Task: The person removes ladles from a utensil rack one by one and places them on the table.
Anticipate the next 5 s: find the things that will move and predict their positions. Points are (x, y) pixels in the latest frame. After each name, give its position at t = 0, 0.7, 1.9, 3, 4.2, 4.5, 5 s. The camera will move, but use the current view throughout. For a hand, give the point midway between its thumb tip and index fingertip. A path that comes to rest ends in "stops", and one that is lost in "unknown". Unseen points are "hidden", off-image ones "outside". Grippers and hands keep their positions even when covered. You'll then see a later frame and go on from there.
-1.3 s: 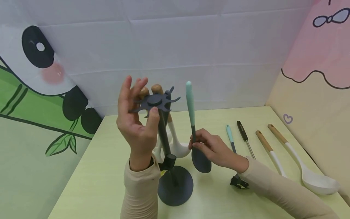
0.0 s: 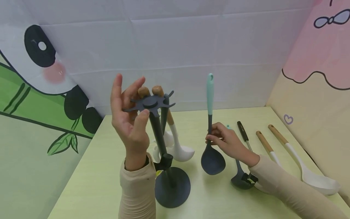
dark ladle with mint handle: hidden (218, 129) (225, 128) (225, 139) (225, 143) (225, 144) (231, 163)
dark gray utensil rack: (161, 147) (159, 147) (164, 140) stops
right hand: (203, 136) (210, 134) (213, 138) (213, 147) (214, 152) (215, 153) (215, 148)

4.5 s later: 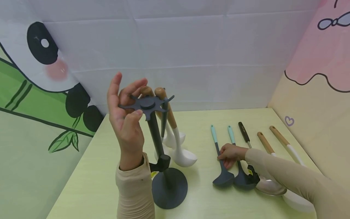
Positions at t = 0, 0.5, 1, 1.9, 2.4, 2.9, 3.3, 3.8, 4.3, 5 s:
dark ladle with mint handle: (220, 157) (225, 178) stops
white ladle with gray handle: (163, 132) (163, 132) (163, 132) (163, 132) (162, 132) (162, 133) (164, 133) (165, 133) (166, 133) (171, 129)
left hand: (125, 94) (123, 98) (127, 105) (152, 109) stops
right hand: (214, 158) (215, 153) (209, 131) (172, 123) (161, 118) (161, 118) (162, 117) (164, 116) (165, 114) (179, 103)

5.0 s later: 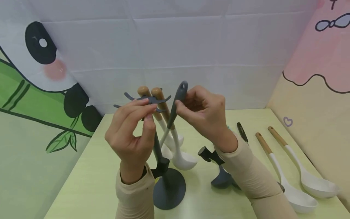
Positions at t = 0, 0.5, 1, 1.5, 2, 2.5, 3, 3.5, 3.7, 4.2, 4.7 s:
white ladle with gray handle: (168, 129) (170, 129) (170, 129) (174, 133) (176, 135) (178, 134) (181, 130) (185, 131) (186, 131) (192, 133) (200, 134)
right hand: (175, 104) (178, 101) (181, 102) (182, 111) (186, 118) (181, 118) (187, 108) (193, 112) (194, 110) (199, 101) (199, 101)

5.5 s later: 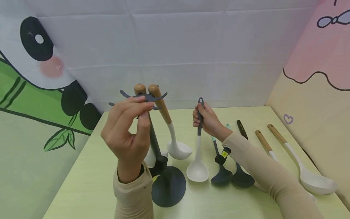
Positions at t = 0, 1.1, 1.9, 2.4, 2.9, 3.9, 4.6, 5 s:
white ladle with gray handle: (199, 140) (201, 144) (200, 144) (200, 145) (200, 146) (203, 150) stops
dark gray utensil rack: (155, 145) (153, 146) (152, 146) (152, 146) (152, 145) (151, 147) (147, 151) (144, 153)
right hand: (192, 106) (192, 112) (190, 114) (189, 120) (191, 123) (198, 123) (197, 125) (196, 126)

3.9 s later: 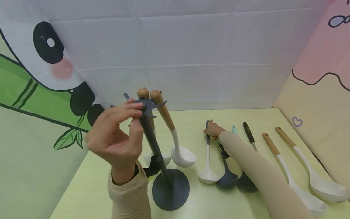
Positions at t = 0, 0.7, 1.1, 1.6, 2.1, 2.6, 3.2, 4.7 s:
white ladle with wooden handle: (174, 131) (174, 131) (174, 131) (174, 131) (174, 131) (174, 131) (174, 131) (175, 151)
dark gray utensil rack: (155, 148) (152, 152) (148, 154) (146, 155) stops
left hand: (131, 115) (117, 119) (111, 121) (106, 121) (106, 121) (105, 121) (101, 128) (120, 119)
right hand: (203, 125) (202, 127) (201, 128) (200, 128) (199, 130) (199, 132) (182, 127) (168, 163)

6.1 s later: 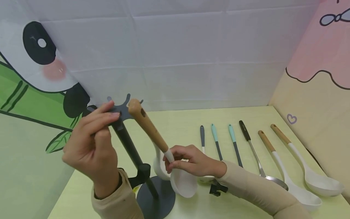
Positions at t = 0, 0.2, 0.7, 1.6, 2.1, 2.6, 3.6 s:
white ladle with wooden handle: (167, 151) (170, 151) (179, 138) (192, 107) (197, 106) (196, 112) (190, 129)
right hand: (163, 163) (165, 163) (174, 153) (183, 118) (187, 112) (187, 115) (182, 130)

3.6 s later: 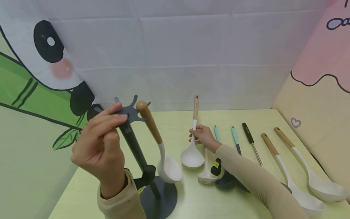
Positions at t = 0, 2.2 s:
white ladle with wooden handle: (194, 130) (193, 140)
right hand: (185, 130) (186, 140)

